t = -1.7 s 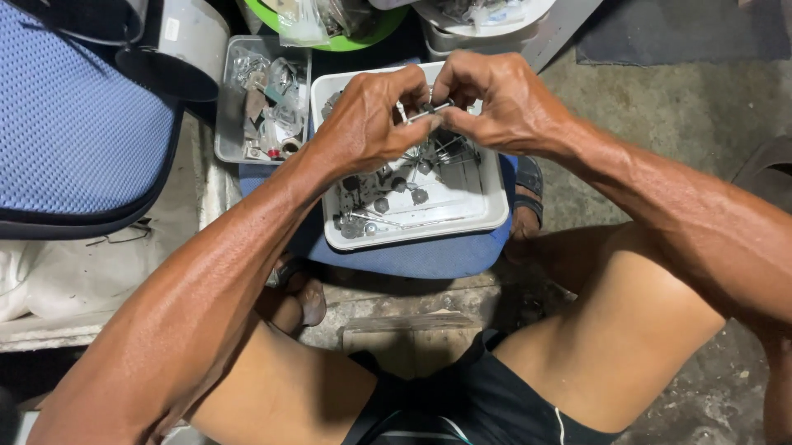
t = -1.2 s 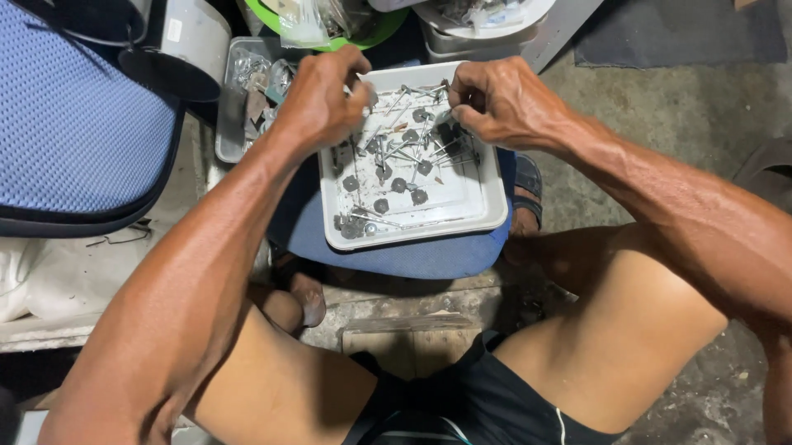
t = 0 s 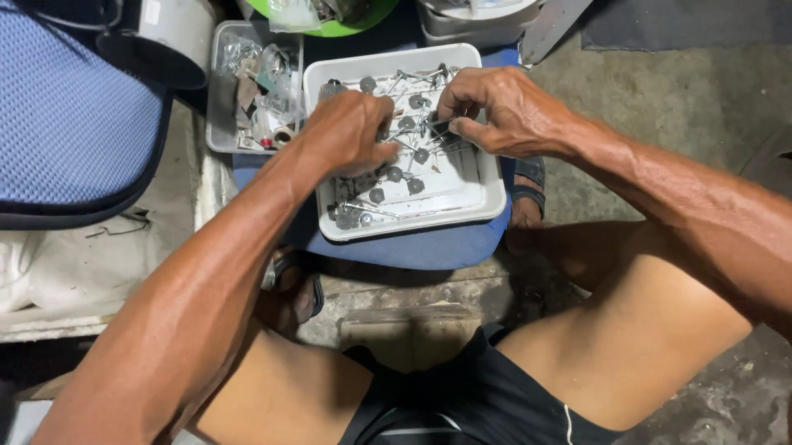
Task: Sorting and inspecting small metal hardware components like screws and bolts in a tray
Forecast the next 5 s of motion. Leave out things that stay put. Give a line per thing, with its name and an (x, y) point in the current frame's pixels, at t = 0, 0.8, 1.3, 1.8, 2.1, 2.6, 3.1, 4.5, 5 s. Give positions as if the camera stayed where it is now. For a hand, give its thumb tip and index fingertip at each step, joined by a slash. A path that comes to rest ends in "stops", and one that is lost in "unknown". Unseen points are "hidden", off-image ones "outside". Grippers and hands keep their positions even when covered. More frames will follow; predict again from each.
metal roofing nail: hidden (373, 125) (390, 119) hidden hidden hidden hidden hidden hidden
metal roofing nail: hidden hidden hidden hidden hidden hidden (440, 106) (420, 134) (418, 107)
left hand: (388, 149)/(376, 142) (346, 128)/(363, 128) (354, 116)/(368, 121) (353, 203)/(344, 197) (347, 206)/(355, 200) (351, 160)/(356, 151) (385, 160)/(389, 168) (403, 118)/(408, 115) (391, 119)/(394, 126)
right hand: (457, 120)/(448, 120) (422, 130)/(423, 128) (415, 119)/(422, 117) (411, 159)/(410, 155) (417, 162)/(413, 158) (414, 183)/(408, 173) (459, 128)/(449, 133) (435, 140)/(432, 134) (424, 106)/(421, 93)

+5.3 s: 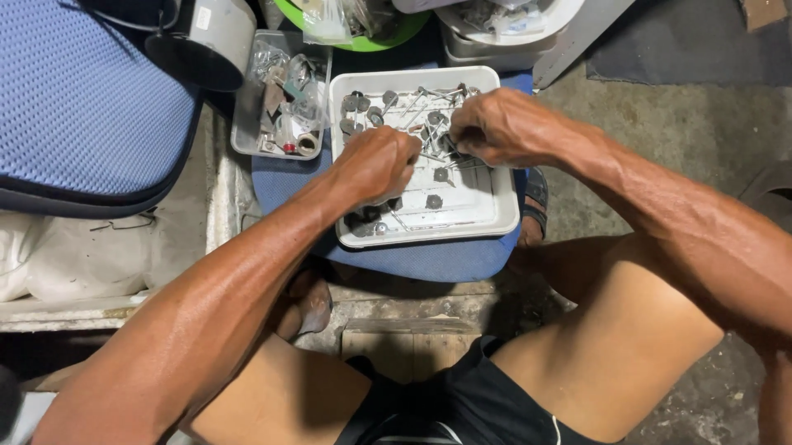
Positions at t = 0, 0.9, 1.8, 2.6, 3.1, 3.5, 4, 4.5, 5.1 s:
metal roofing nail: hidden (455, 133) (452, 125) (441, 121) hidden hidden hidden hidden hidden
metal roofing nail: hidden hidden hidden hidden hidden hidden (445, 149) (448, 142) (428, 110)
left hand: (401, 174)/(402, 176) (438, 141)/(441, 148) (436, 121)/(443, 123) (427, 118)/(432, 125) (428, 205)/(427, 198) (433, 171)/(435, 175) (424, 146)/(425, 144) (431, 138)/(437, 141) (419, 98)/(419, 100)
right hand: (468, 142)/(461, 143) (478, 141)/(480, 140) (466, 138)/(472, 142) (440, 125)/(449, 124) (480, 145)/(478, 153) (479, 159)/(473, 158) (467, 149)/(475, 157) (466, 150)/(477, 162) (430, 120)/(433, 89)

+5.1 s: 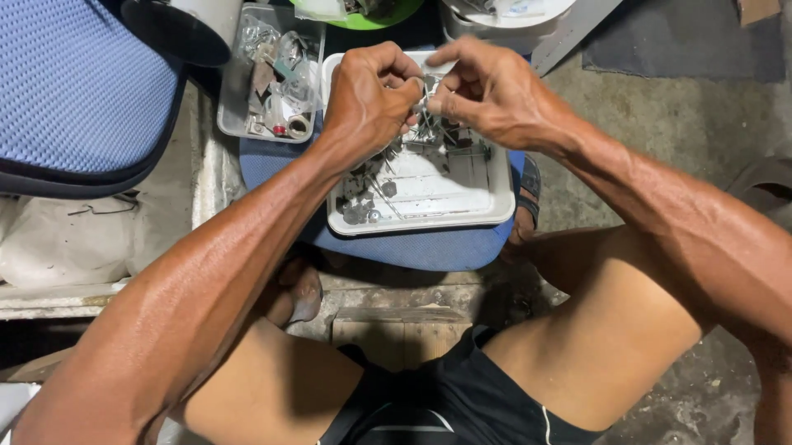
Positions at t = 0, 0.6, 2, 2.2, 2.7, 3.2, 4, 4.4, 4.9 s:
metal roofing nail: hidden hidden (477, 97) (475, 100) (463, 86) (433, 83) hidden hidden hidden
left hand: (417, 81)/(418, 83) (384, 133)/(396, 148) (462, 97)/(464, 98) (462, 93)/(460, 89) (448, 89)/(457, 100) (427, 77)/(427, 82) (435, 131)/(434, 135) (441, 135)/(424, 140) (450, 115)/(456, 129)
right hand: (429, 104)/(432, 71) (450, 108)/(444, 122) (503, 105)/(502, 113) (496, 105)/(496, 116) (468, 99)/(477, 108) (431, 91)/(440, 90) (484, 114)/(483, 115) (493, 101)/(493, 98) (497, 90)/(490, 94)

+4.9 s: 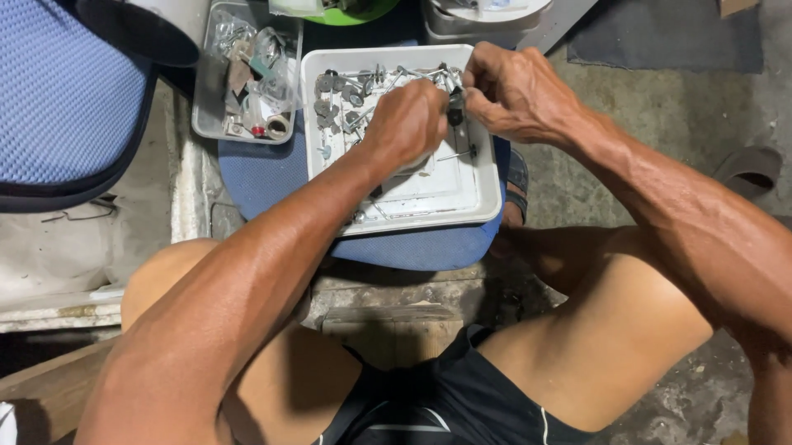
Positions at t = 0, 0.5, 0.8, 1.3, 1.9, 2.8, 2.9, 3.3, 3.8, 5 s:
metal roofing nail: (459, 89) (448, 101) (444, 102) (426, 74) hidden hidden hidden hidden hidden hidden
metal roofing nail: hidden hidden hidden hidden hidden hidden hidden (431, 96) hidden (443, 180)
left hand: (433, 112)/(440, 127) (422, 89)/(427, 88) (422, 91)/(429, 93) (413, 64)/(412, 69) (369, 81)/(381, 83) (396, 105)/(399, 122) (395, 106)/(401, 121) (427, 97)/(426, 100) (390, 96)/(407, 87) (369, 109)/(383, 119)
right hand: (480, 87)/(473, 91) (469, 104)/(467, 114) (465, 108)/(463, 116) (441, 78)/(444, 72) (463, 127)/(454, 107) (456, 116)/(459, 109) (454, 107)/(454, 108) (433, 93)/(449, 110) (458, 134)/(465, 140) (428, 112)/(438, 109)

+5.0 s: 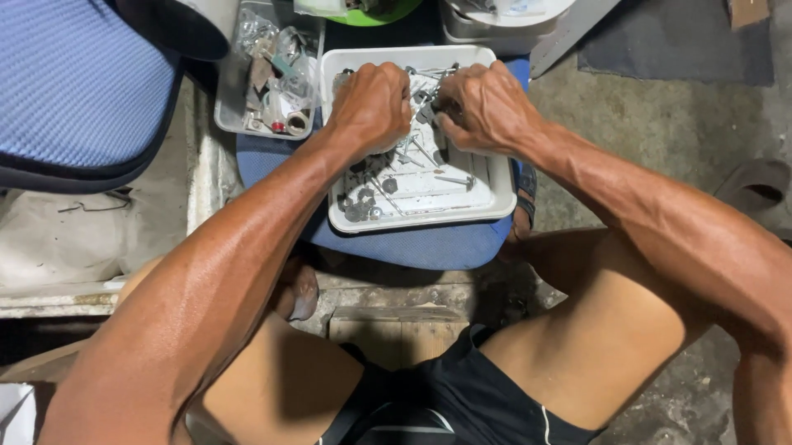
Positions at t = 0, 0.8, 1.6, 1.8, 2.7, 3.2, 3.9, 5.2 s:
metal roofing nail: hidden hidden (493, 75) (488, 96) (466, 103) (453, 92) hidden hidden
left hand: (386, 108)/(399, 118) (368, 87)/(380, 101) (425, 111)/(421, 123) (439, 110)/(440, 120) (448, 100)/(446, 96) (449, 84)/(454, 87) (394, 94)/(403, 98) (427, 92)/(435, 99)
right hand: (444, 113)/(453, 111) (407, 114)/(416, 99) (499, 71)/(491, 77) (497, 93)/(485, 94) (480, 101)/(469, 107) (462, 91)/(463, 83) (471, 90)/(465, 83) (452, 89)/(459, 83)

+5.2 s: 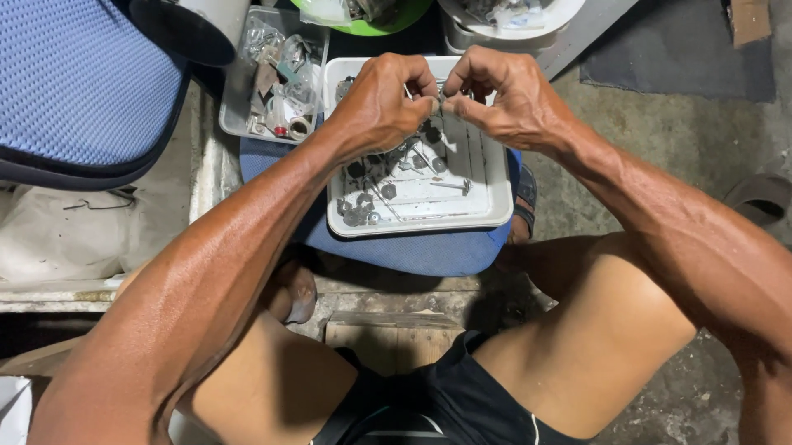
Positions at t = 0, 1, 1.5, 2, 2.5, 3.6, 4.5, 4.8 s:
metal roofing nail: hidden (472, 104) (467, 109) (453, 98) (439, 74) hidden hidden hidden
left hand: (424, 101)/(432, 108) (424, 129)/(414, 139) (448, 103)/(446, 102) (446, 97)/(449, 100) (430, 77)/(436, 76) (381, 114)/(388, 121) (441, 109)/(450, 120) (449, 110)/(457, 127)
right hand: (448, 98)/(455, 93) (487, 101)/(494, 107) (489, 107)/(492, 119) (474, 104)/(469, 111) (442, 96)/(443, 76) (444, 135)/(442, 127) (479, 101)/(478, 93) (465, 105)/(474, 100)

